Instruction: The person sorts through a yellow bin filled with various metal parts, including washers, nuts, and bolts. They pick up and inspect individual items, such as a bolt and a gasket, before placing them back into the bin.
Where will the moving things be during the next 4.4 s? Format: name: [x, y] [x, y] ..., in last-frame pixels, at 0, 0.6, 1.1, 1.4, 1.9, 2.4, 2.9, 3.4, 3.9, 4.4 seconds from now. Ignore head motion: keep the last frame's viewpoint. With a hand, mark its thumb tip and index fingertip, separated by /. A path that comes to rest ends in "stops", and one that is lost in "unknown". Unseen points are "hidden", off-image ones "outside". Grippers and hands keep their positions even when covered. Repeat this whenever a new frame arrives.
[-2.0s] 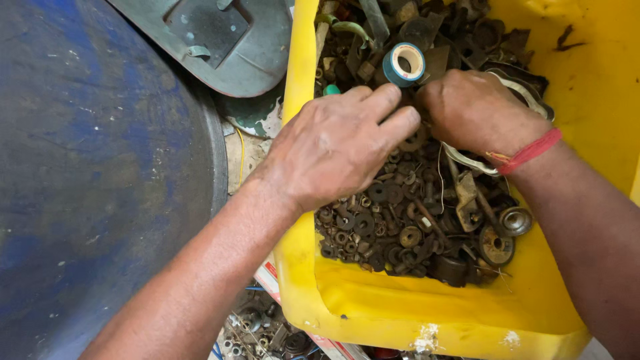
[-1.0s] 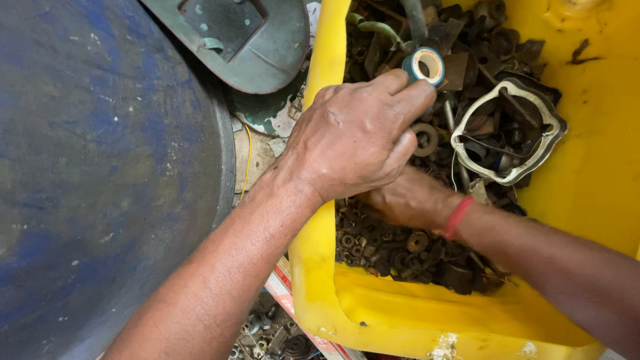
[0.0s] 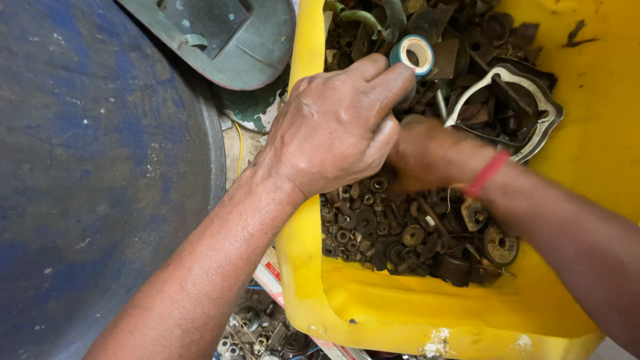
left hand: [390, 113]/[395, 83] [383, 118]/[386, 86] [381, 113]/[385, 80] [382, 111]/[386, 74] [389, 107]/[393, 67] [387, 102]/[393, 70] [390, 110]/[399, 74] [374, 94]/[388, 75] [361, 88]/[382, 68] [388, 83]/[395, 55]
right hand: [400, 190]/[388, 160] [396, 216]/[398, 215] [394, 197]/[394, 195] [367, 194]/[357, 189] [375, 247]/[361, 238] [457, 172]/[425, 165] [383, 172]/[380, 159] [458, 123]/[446, 103] [443, 118]/[452, 103] [404, 155]/[404, 141]

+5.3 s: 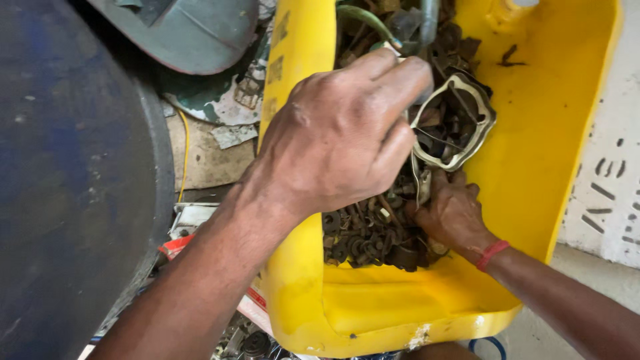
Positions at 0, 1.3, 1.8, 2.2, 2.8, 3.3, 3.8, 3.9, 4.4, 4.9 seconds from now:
metal ring gasket: [452, 122] [453, 88] stops
left hand: [398, 117]/[406, 89] [383, 110]/[396, 83] [389, 107]/[402, 83] [386, 107]/[394, 86] [384, 108]/[390, 88] [384, 102]/[397, 83] [387, 108]/[402, 83] [388, 108]/[398, 86] [384, 106]/[403, 83] [385, 105]/[397, 84]
right hand: [408, 208]/[434, 165] [401, 225]/[413, 195] [377, 168]/[373, 172] [446, 207]/[453, 180] [341, 203]/[349, 168] [401, 205]/[419, 192] [359, 246]/[391, 208] [359, 242]/[394, 206] [344, 256]/[374, 218] [344, 211]/[331, 211]

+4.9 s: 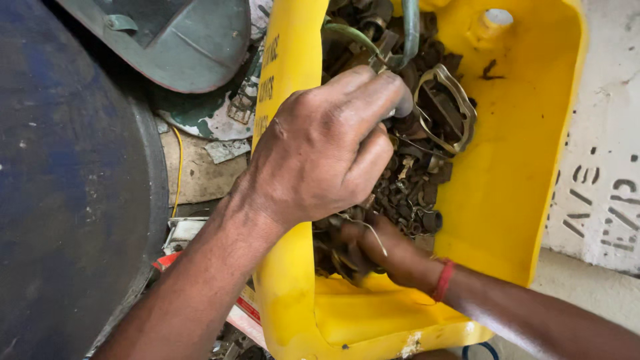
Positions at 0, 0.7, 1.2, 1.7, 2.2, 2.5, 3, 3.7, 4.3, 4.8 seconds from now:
threaded steel bolt: hidden hidden [386, 117] [387, 125] [388, 123] [387, 121] [386, 131] hidden hidden hidden
left hand: [373, 127]/[384, 108] [382, 126]/[397, 111] [385, 119]/[406, 107] [379, 128]/[395, 113] [382, 125]/[398, 109] [382, 126]/[399, 114] [375, 124]/[391, 112] [377, 129]/[390, 112] [382, 140]/[393, 112] [382, 139]/[389, 108]
right hand: [339, 224]/[326, 224] [437, 201]/[428, 194] [451, 175]/[445, 169] [453, 174]/[449, 168] [450, 176]/[448, 169] [448, 177]/[449, 171] [450, 179]/[450, 170] [451, 178]/[450, 166] [393, 222]/[375, 209] [357, 237]/[355, 223]

